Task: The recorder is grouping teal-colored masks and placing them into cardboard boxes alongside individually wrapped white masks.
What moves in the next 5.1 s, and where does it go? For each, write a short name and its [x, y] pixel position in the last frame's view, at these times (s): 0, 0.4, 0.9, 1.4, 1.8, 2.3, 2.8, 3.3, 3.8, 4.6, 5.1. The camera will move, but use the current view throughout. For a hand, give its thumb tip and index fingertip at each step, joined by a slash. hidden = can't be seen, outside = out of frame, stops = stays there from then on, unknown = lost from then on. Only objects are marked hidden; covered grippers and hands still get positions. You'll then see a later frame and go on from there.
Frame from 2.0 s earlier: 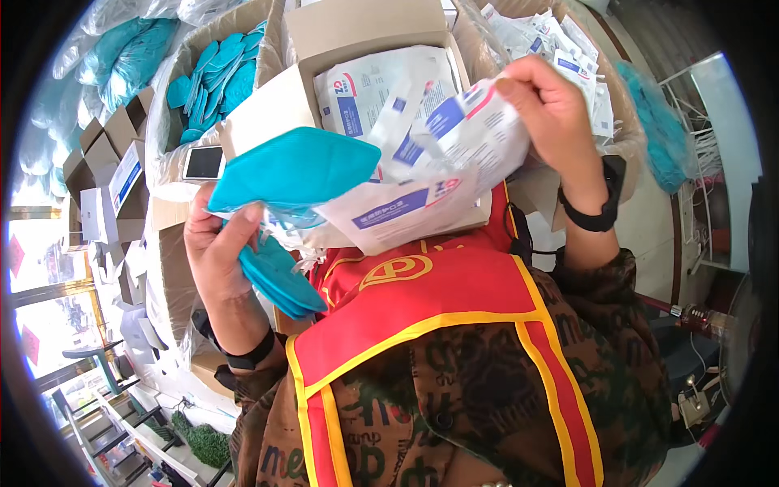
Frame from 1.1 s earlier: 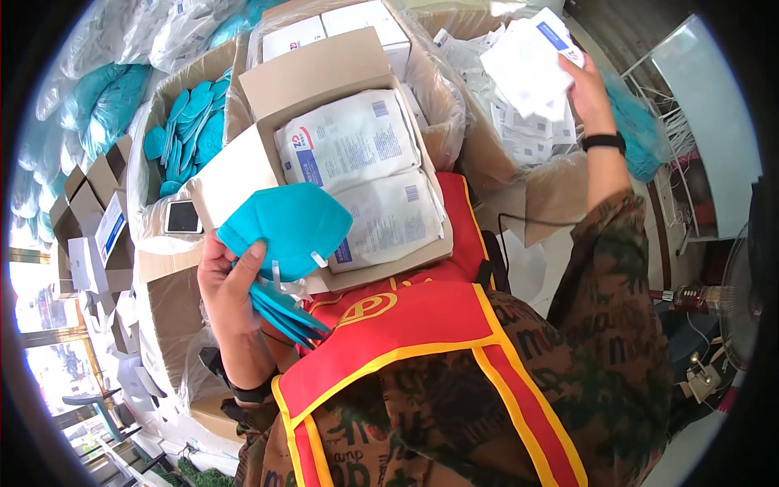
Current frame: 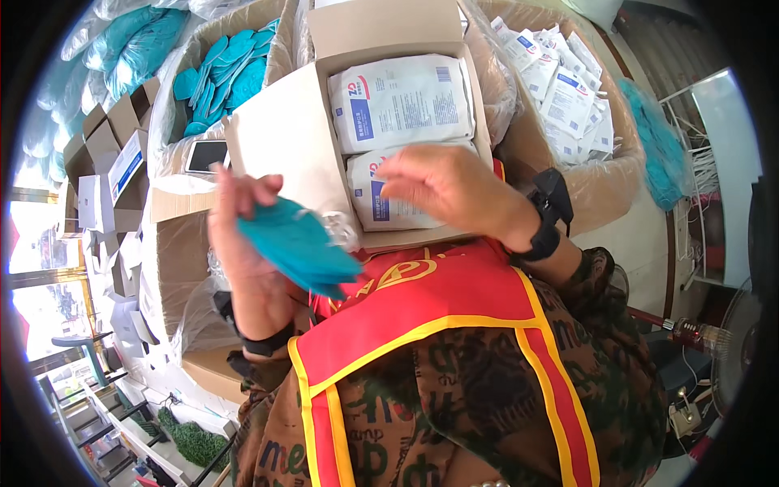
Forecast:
stack of teal masks with white straps: [296, 247] [245, 275] [353, 250] [361, 238] [325, 228] [344, 266] [344, 287] [248, 266] [278, 233] [345, 235] [335, 211]
white mask wrapper with blue label: [402, 195] [409, 196] [407, 195] [433, 195] [435, 189] [415, 196] [397, 238] [491, 142] [423, 145] [444, 217] [445, 226]
white mask wrapper with blue label: [402, 103] [402, 103] [402, 103] [402, 103] [402, 103] [402, 103] [402, 103] [402, 103] [386, 97] [403, 190] [407, 197]
left hand: [214, 168]/[242, 204] [169, 211]/[185, 234] [376, 180]/[373, 177] [354, 149]/[350, 161] [341, 158]/[331, 141] [377, 195]/[385, 180] [387, 223]/[394, 200] [204, 192]/[197, 183] [201, 164]/[225, 199] [377, 159]/[373, 160] [309, 120]/[316, 137]
right hand: [390, 201]/[383, 173] [409, 179]/[408, 151] [404, 193]/[408, 175] [410, 228]/[416, 226] [453, 174]/[461, 167] [428, 175]/[439, 170] [395, 197]/[402, 192] [493, 88]/[494, 85] [389, 102]/[387, 78] [411, 164]/[415, 148] [420, 267]/[423, 271]

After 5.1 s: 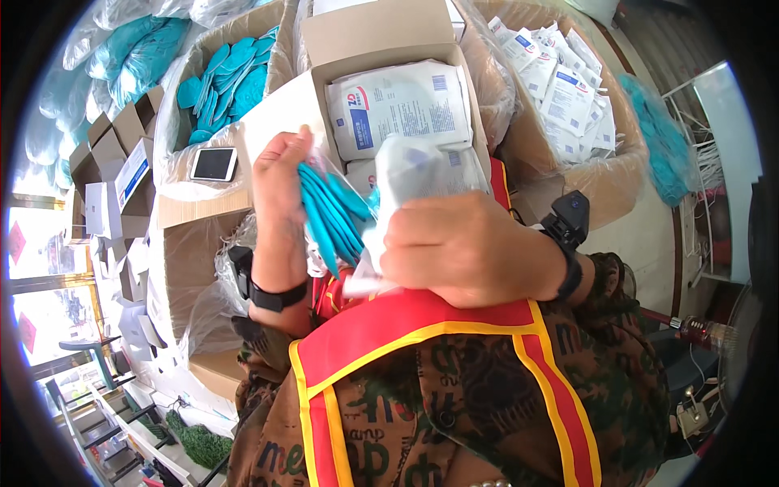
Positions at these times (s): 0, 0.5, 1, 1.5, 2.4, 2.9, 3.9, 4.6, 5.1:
stack of teal masks with white straps: [333, 217] [321, 272] [305, 190] [348, 169] [391, 160] [387, 168] [275, 55] [214, 170] [407, 255]
white mask wrapper with blue label: [436, 228] [435, 239] [606, 121] hidden hidden hidden hidden hidden hidden
white mask wrapper with blue label: [399, 201] [399, 222] [593, 108] hidden hidden hidden hidden hidden hidden
left hand: [305, 129]/[312, 145] [355, 217]/[353, 192] [270, 169]/[269, 165] [328, 145]/[327, 138] [296, 108]/[320, 118] [356, 187]/[306, 97] [280, 97]/[299, 93] [199, 190]/[271, 147] [348, 259]/[386, 224]
right hand: [411, 269]/[413, 272] [434, 218]/[435, 210] [626, 82]/[623, 83] [568, 51]/[550, 35] [420, 170]/[401, 74] [430, 207]/[415, 107] [412, 143]/[390, 124] [413, 202]/[404, 196] [427, 188]/[407, 171]

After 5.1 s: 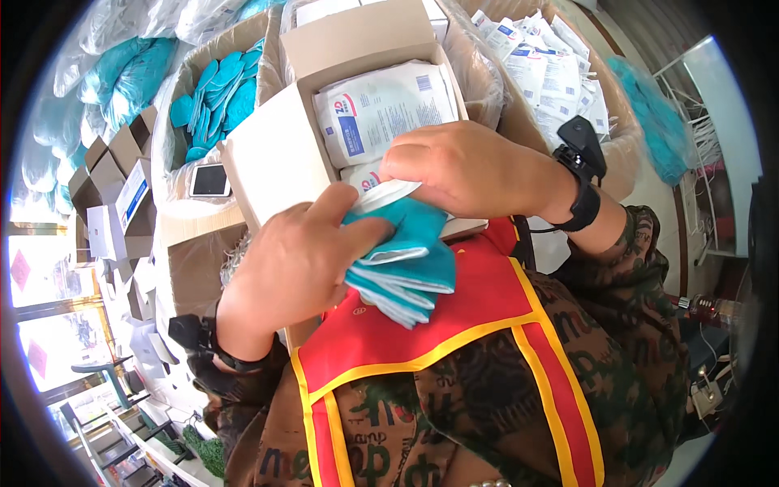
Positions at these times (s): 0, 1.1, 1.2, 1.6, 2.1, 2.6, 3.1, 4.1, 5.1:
stack of teal masks with white straps: [399, 258] [406, 260] [407, 260] [393, 243] [395, 250] [397, 254] [406, 257] [356, 249] [200, 213]
left hand: [343, 267]/[376, 230] [349, 257]/[370, 235] [350, 253]/[367, 236] [339, 243]/[363, 217] [343, 260]/[364, 222] [343, 264]/[366, 226] [346, 256]/[373, 222] [311, 254]/[321, 212] [191, 243]/[183, 219]
right hand: [415, 190]/[393, 175] [406, 215]/[391, 206] [410, 210]/[403, 208] [423, 180]/[402, 164] [416, 189]/[409, 182] [406, 195]/[399, 189] [410, 215]/[384, 208] [457, 229]/[475, 231] [598, 243]/[607, 254]

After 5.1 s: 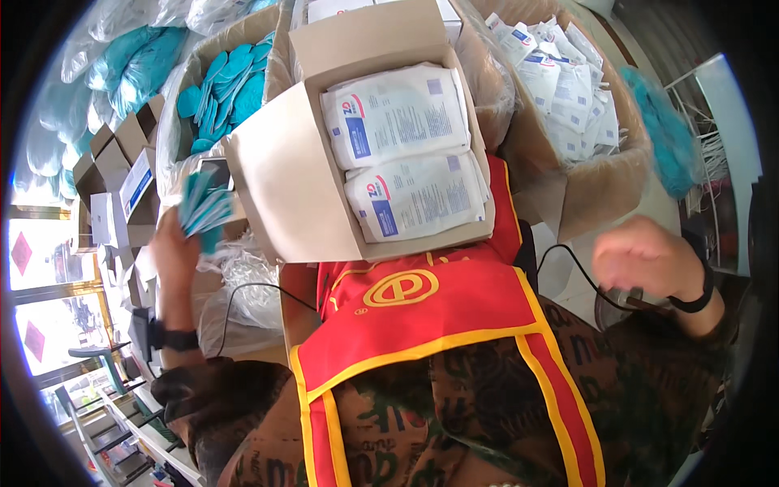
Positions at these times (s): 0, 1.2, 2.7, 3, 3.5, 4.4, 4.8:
stack of teal masks with white straps: [204, 207] [383, 256] [346, 257] [364, 261] [377, 267] [378, 268] [338, 260]
left hand: [195, 236]/[187, 213] [354, 255]/[349, 212] [316, 272]/[329, 245] [328, 272]/[350, 247] [335, 281]/[367, 258] [336, 274]/[364, 252] [318, 277]/[305, 236]
right hand: [601, 264]/[609, 275] [398, 234]/[405, 221] [469, 163]/[479, 187] [391, 213]/[377, 210] [391, 228]/[386, 223] [386, 219]/[400, 223] [483, 287]/[500, 281]

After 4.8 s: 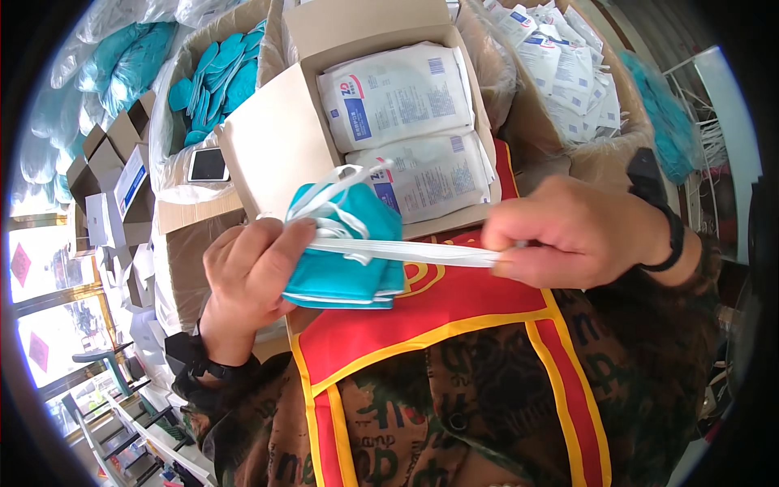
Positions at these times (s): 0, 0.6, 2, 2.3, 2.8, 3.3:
stack of teal masks with white straps: [347, 247] [299, 228] [142, 160] [155, 154] [125, 197] [124, 174]
left hand: [324, 267]/[309, 223] [275, 243]/[270, 205] [156, 169]/[183, 138] [167, 172]/[192, 128] [167, 172]/[169, 139] [149, 197]/[165, 156]
right hand: [504, 271]/[520, 264] [591, 266]/[594, 265] [328, 168]/[348, 233] [343, 190]/[355, 238] [354, 218]/[344, 211] [383, 223]/[382, 233]

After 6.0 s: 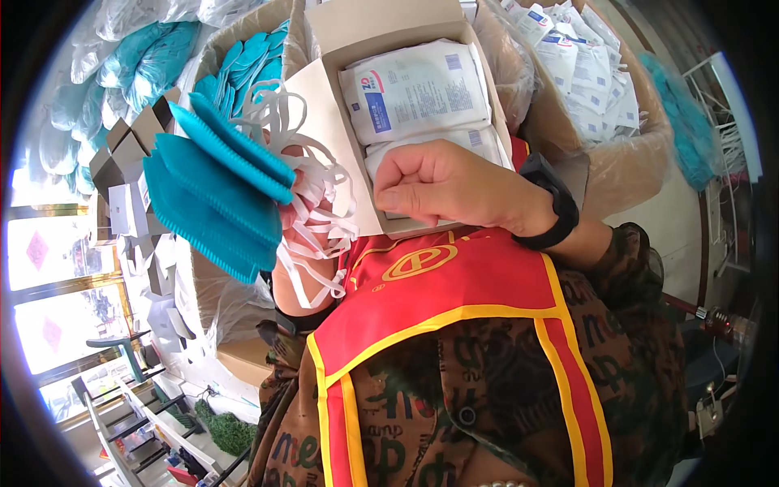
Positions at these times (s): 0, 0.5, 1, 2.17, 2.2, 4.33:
stack of teal masks with white straps: hidden [262, 171] [355, 229] [166, 162] [167, 164] [221, 86]
right hand: [383, 201]/[384, 210] [352, 189]/[356, 192] [427, 183]/[437, 201] [503, 149]/[496, 179] [487, 145]/[483, 176] [359, 242]/[357, 238]

